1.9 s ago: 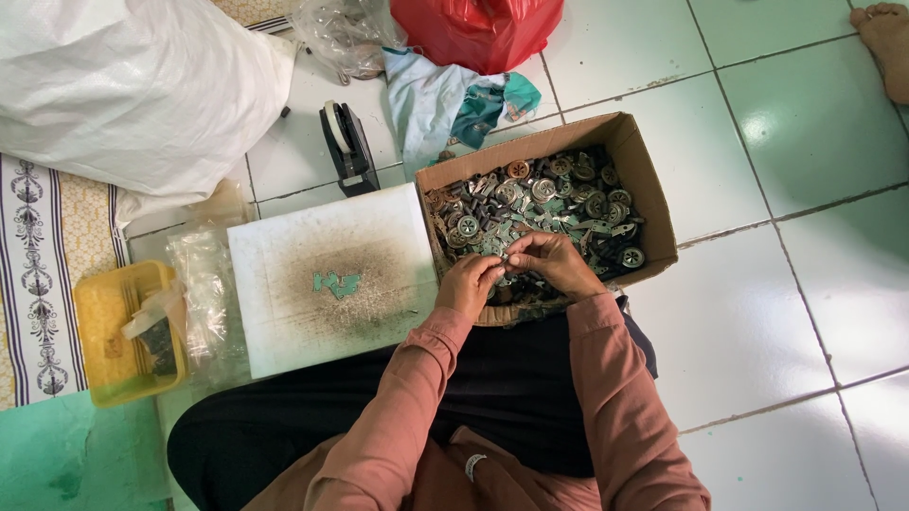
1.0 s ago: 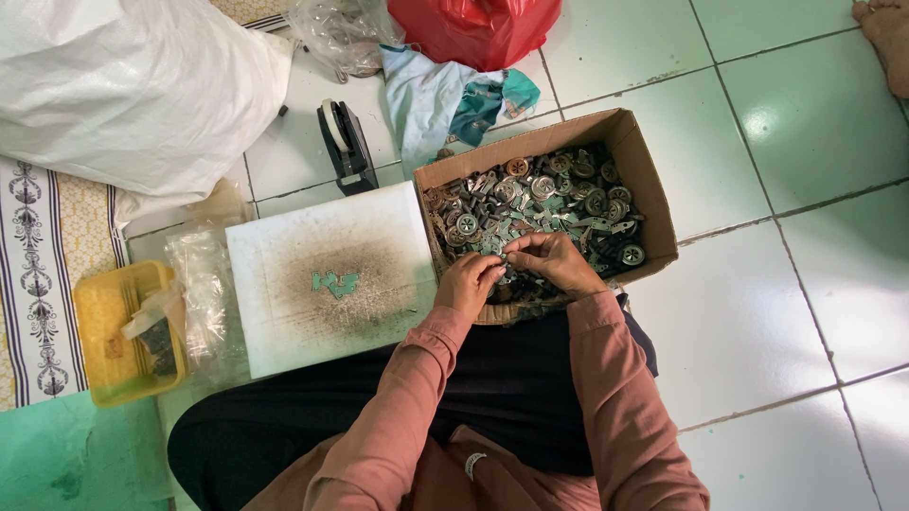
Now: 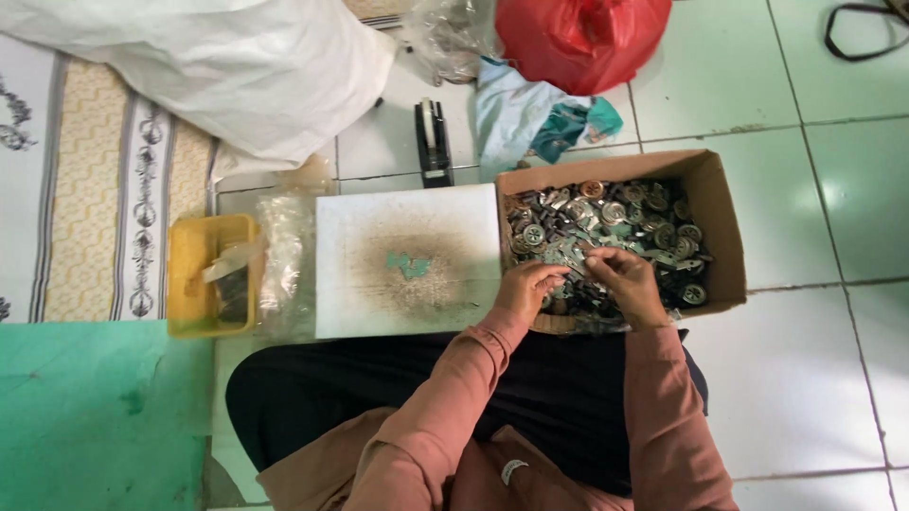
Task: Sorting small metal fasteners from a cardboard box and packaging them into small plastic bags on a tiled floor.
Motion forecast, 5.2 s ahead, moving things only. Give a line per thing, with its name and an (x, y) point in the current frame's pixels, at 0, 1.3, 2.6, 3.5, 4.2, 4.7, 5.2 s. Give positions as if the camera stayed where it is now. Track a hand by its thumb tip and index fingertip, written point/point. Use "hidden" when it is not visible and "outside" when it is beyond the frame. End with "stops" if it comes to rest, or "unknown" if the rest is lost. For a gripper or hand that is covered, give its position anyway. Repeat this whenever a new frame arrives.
small shiny metal plate: (581, 255) (396, 266) (395, 258) stops
left hand: (565, 281)/(569, 271) (382, 273)/(379, 260) (522, 289)/(529, 264) (548, 297)/(540, 262) (539, 302)/(539, 276) (539, 306)/(537, 281) (537, 294)/(545, 285)
right hand: (589, 261)/(590, 253) (408, 265)/(410, 250) (586, 264)/(588, 249) (574, 271)/(574, 266) (560, 268)/(565, 267) (574, 260)/(577, 248) (581, 259)/(577, 253)

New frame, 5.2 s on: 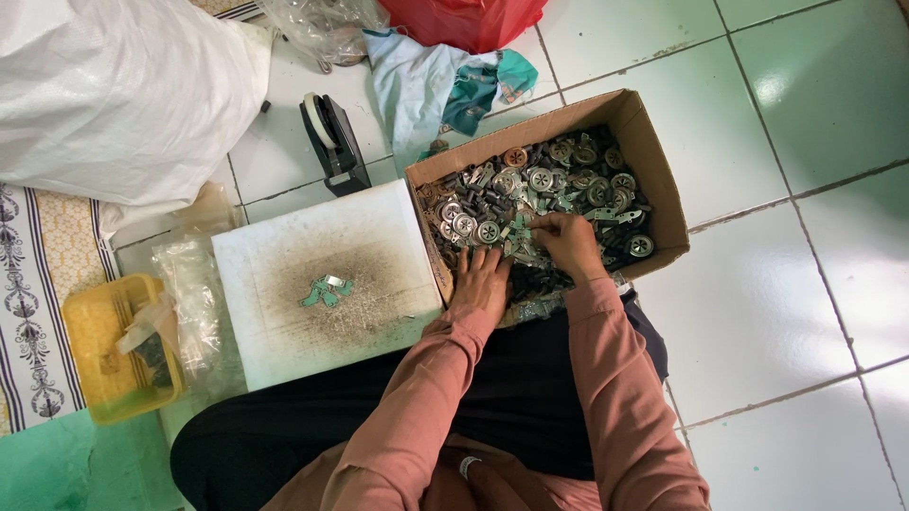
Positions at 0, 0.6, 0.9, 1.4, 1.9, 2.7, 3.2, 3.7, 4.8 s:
small flat metal fastener: (528, 227) (508, 254) (486, 254) (333, 284) (315, 291) (351, 281) stops
left hand: (501, 276)/(507, 265) (505, 255)/(505, 248) (468, 263)/(470, 255) (329, 284)/(322, 280) (311, 287)/(308, 286) (357, 296)/(348, 278) (528, 264)/(533, 245) (507, 258)/(516, 245) (526, 232)/(523, 226)
right hand: (537, 232)/(532, 226) (513, 256)/(510, 246) (508, 260)/(511, 250) (349, 301)/(347, 304) (319, 290)/(323, 290) (526, 236)/(516, 221) (545, 231)/(540, 214) (534, 239)/(538, 221) (546, 221)/(546, 219)

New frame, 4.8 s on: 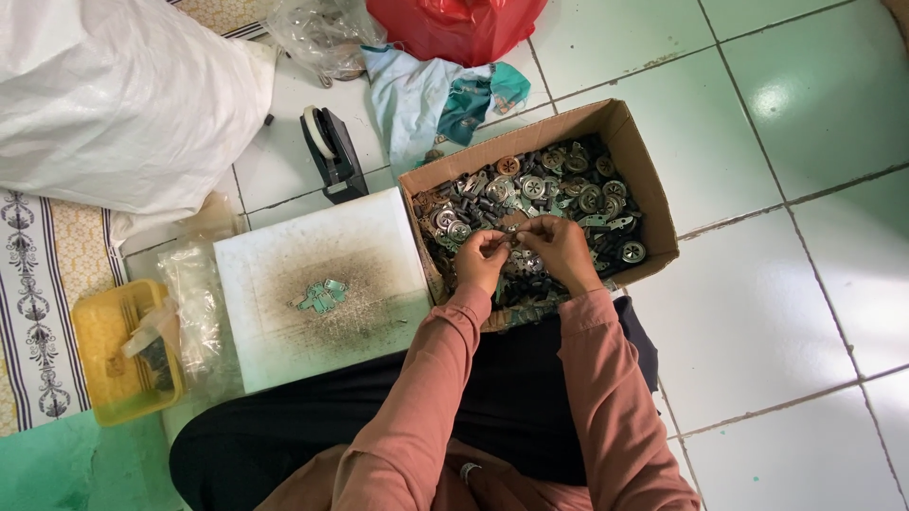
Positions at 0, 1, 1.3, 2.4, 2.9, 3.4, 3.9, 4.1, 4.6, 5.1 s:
small flat metal fastener: (510, 236) (520, 243) (502, 245) (315, 282) (323, 287) (311, 293) stops
small silver metal clip: hidden hidden hidden hidden hidden hidden hidden (529, 251) (525, 245) (504, 257)
left hand: (507, 246)/(504, 239) (518, 253)/(510, 238) (500, 258)/(489, 240) (303, 300)/(289, 285) (307, 299)/(294, 282) (451, 286)/(449, 257) (513, 295)/(514, 284) (514, 297)/(512, 286) (511, 295)/(509, 279) (510, 265)/(503, 259)
right hand: (523, 234)/(522, 232) (527, 250)/(534, 242) (511, 253)/(518, 247) (318, 278)/(317, 273) (329, 282)/(330, 269) (523, 241)/(519, 225) (535, 257)/(537, 249) (531, 260)/(531, 257) (531, 245)/(530, 243) (506, 262)/(511, 255)

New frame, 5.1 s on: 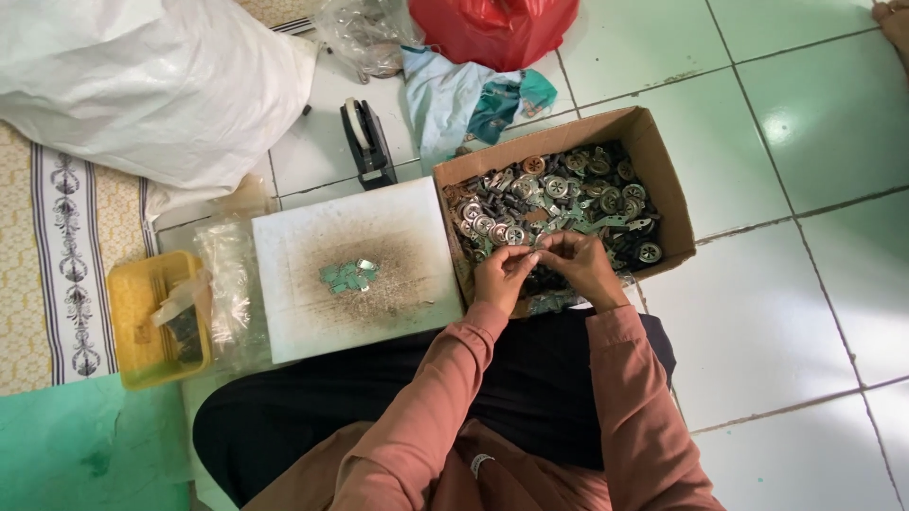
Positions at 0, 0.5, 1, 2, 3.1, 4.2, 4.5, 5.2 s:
small silver metal clip: (534, 250) (469, 268) (355, 273) (331, 277) (332, 279) (357, 268) (363, 260) (345, 273)
left hand: (539, 258)/(531, 253) (425, 272)/(422, 266) (349, 273)/(347, 270) (347, 273)/(345, 270) (355, 281)/(340, 261) (355, 270)/(353, 255) (367, 276)/(355, 257) (360, 271)/(356, 268)
right hand: (537, 253)/(541, 248) (472, 278)/(477, 261) (377, 266)/(378, 259) (356, 268)/(358, 263) (361, 269)/(364, 271) (375, 271)/(379, 252) (387, 262)/(384, 247) (384, 269)/(381, 256)

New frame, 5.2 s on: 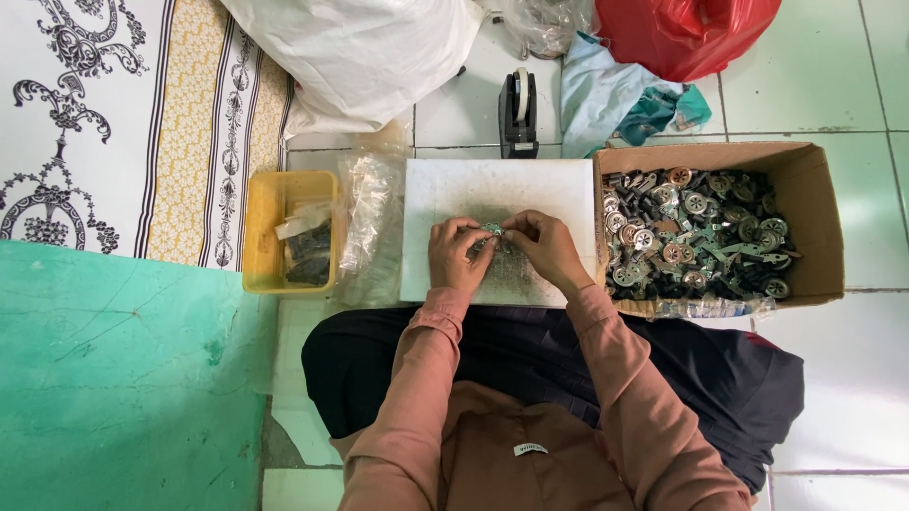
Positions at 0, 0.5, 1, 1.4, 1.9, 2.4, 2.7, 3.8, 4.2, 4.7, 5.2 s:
left hand: (496, 234)/(492, 230) (491, 233)/(489, 230) (480, 232)/(485, 220) (484, 234)/(495, 227) (473, 237)/(483, 223) (472, 246)/(476, 227) (497, 255)/(483, 227) (475, 241)/(473, 230) (472, 240)/(475, 230) (470, 240)/(474, 226) (468, 242)/(469, 225)
right hand: (512, 239)/(511, 226) (514, 241)/(510, 226) (525, 237)/(520, 221) (526, 246)/(523, 225) (518, 254)/(512, 229) (531, 250)/(522, 227) (540, 246)/(526, 238) (496, 274)/(497, 250) (518, 248)/(526, 224) stops

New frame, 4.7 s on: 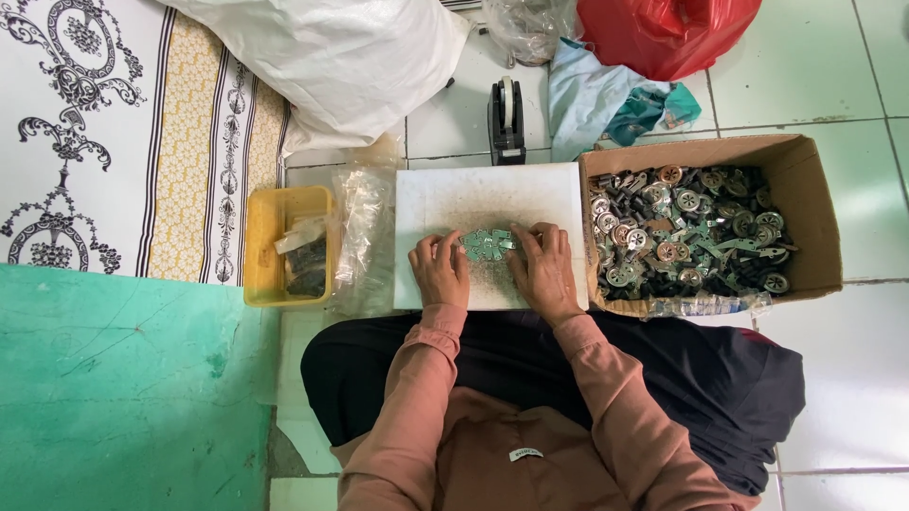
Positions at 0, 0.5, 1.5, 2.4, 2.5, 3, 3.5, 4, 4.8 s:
left hand: (459, 247)/(462, 234) (457, 249)/(457, 232) (508, 268)/(508, 242) (627, 301)/(643, 271) stops
right hand: (507, 253)/(512, 227) (510, 254)/(517, 227) (576, 260)/(576, 235) (650, 229)/(669, 200) (641, 232)/(661, 198) (666, 246)/(665, 231) (686, 211)/(682, 207) (663, 230)/(658, 232) (660, 241)/(663, 248)

